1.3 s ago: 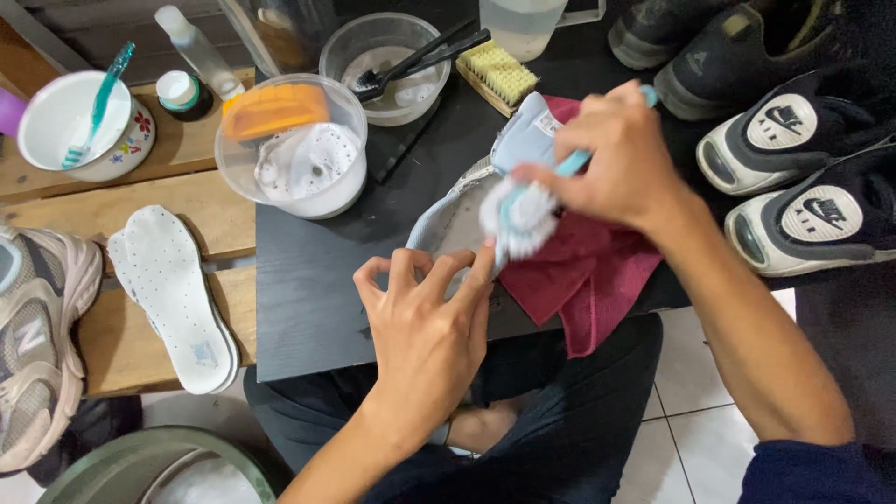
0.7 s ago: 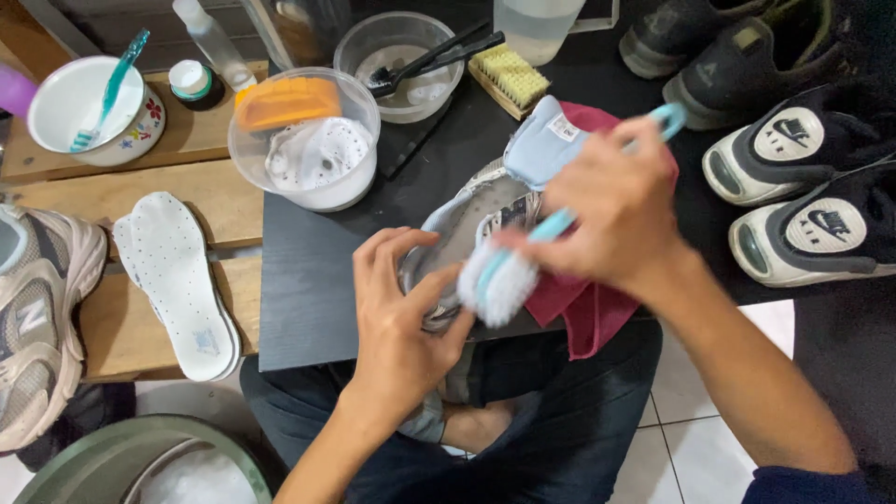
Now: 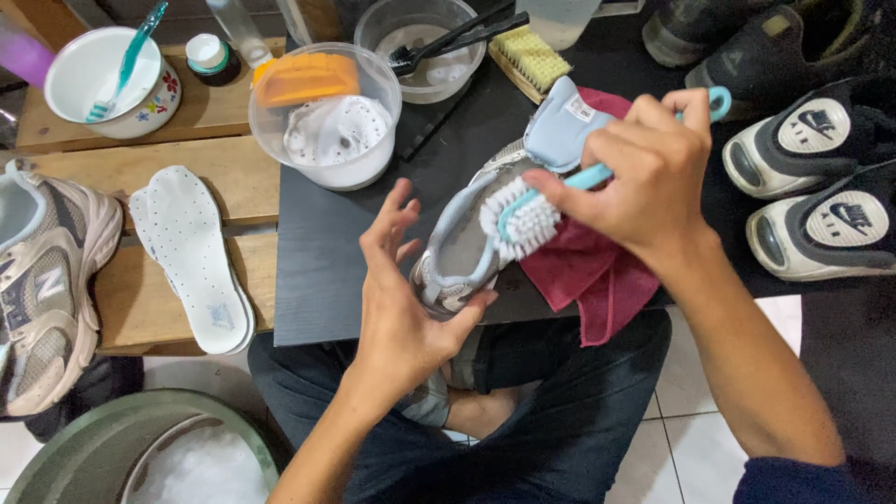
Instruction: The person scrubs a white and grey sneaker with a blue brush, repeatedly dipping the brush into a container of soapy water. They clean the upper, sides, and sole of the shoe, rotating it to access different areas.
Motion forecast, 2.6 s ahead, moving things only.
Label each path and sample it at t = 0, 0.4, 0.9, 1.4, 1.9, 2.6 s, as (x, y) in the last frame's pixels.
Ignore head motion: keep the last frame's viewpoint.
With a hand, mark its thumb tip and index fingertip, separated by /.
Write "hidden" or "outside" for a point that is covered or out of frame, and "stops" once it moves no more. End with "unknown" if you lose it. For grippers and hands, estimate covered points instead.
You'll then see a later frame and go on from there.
blue scrub brush with white bristles: (596, 174) (551, 257) (545, 269) (536, 282) (605, 161) (575, 219)
white and grey sneaker with light blue lining: (490, 213) (522, 204) (526, 214) (524, 221) (524, 227) (529, 218)
left hand: (491, 295)/(424, 219) (517, 303)/(461, 218) (508, 309)/(481, 225) (495, 296)/(491, 221) (484, 319)/(490, 225) (502, 313)/(477, 228)
right hand: (513, 191)/(590, 190) (488, 263)/(556, 255) (498, 301)/(561, 244) (499, 327)/(567, 244) (537, 199)/(620, 148) (518, 231)/(620, 189)

